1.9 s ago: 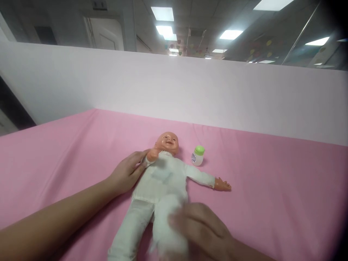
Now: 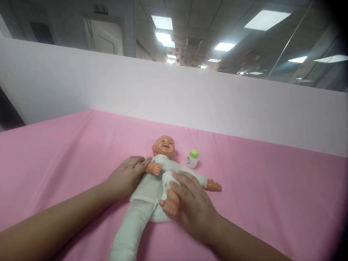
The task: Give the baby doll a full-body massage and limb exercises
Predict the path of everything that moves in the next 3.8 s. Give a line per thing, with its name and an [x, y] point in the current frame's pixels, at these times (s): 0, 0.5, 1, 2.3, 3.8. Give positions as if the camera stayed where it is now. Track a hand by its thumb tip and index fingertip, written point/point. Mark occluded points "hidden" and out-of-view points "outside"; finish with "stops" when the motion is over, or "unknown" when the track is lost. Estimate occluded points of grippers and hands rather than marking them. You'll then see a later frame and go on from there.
left hand: [144, 171]/[153, 160] [132, 153]/[131, 155] [144, 169]/[149, 156] [135, 154]/[132, 147] [138, 159]/[141, 152]
right hand: [175, 202]/[170, 187] outside [183, 225]/[184, 230] [167, 249]/[157, 246] outside

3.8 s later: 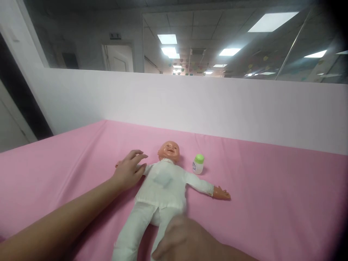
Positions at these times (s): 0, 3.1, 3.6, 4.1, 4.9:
baby doll in white outfit: [163, 187] [162, 199] [168, 187] [166, 187] [164, 180]
left hand: [143, 164]/[146, 157] [157, 179]/[168, 165] [153, 180]/[157, 167] [155, 164]/[155, 163] [152, 165]/[149, 166]
right hand: outside [193, 190]/[188, 182] [194, 184]/[194, 166] [191, 193]/[180, 178] [181, 196]/[186, 174]

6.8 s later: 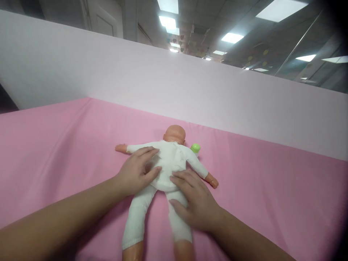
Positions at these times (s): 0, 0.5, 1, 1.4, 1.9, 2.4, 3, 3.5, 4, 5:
baby doll in white outfit: [167, 167] [167, 169] [166, 171] [167, 174] [167, 180] stops
left hand: [159, 167]/[159, 150] [160, 192]/[163, 193] [163, 190]/[166, 189] [160, 181]/[166, 179] [159, 184]/[165, 185] [162, 183]/[170, 177] [164, 186]/[173, 166] [166, 180]/[171, 171] [169, 169]/[173, 161] [162, 163]/[143, 173]
right hand: [175, 199]/[170, 179] [171, 199]/[169, 190] [168, 200]/[167, 187] [173, 193]/[171, 179] [175, 195]/[170, 187] [175, 190]/[170, 177] [174, 190]/[173, 169] [171, 182]/[171, 167] [174, 168]/[172, 160] [177, 168]/[177, 165]

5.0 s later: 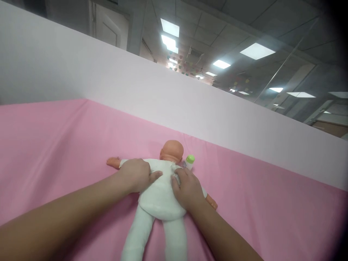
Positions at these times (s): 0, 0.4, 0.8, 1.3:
baby doll in white outfit: [164, 190] [163, 184] [165, 179] [166, 189]
left hand: [162, 171]/[143, 181] [165, 166]/[153, 175] [170, 172]/[172, 160] [181, 207]/[184, 183]
right hand: [175, 176]/[175, 174] [173, 177]/[172, 175] [171, 181]/[164, 170] [178, 168]/[162, 173]

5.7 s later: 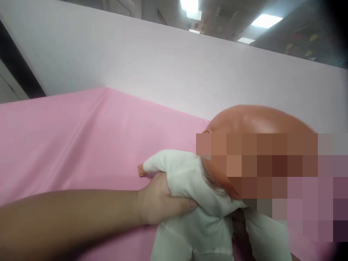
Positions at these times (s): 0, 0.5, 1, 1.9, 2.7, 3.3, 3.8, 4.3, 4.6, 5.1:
baby doll in white outfit: [202, 221] [194, 191] [189, 184] [188, 182] [183, 180] [183, 184] stops
left hand: [198, 212]/[207, 191] [194, 180]/[195, 176] [186, 173]/[174, 182] [183, 170]/[160, 181] [195, 129]/[191, 124] [195, 137]/[190, 128] [187, 135]/[188, 128] [191, 136]/[189, 129] [186, 136]/[187, 129] [190, 138]/[188, 131]

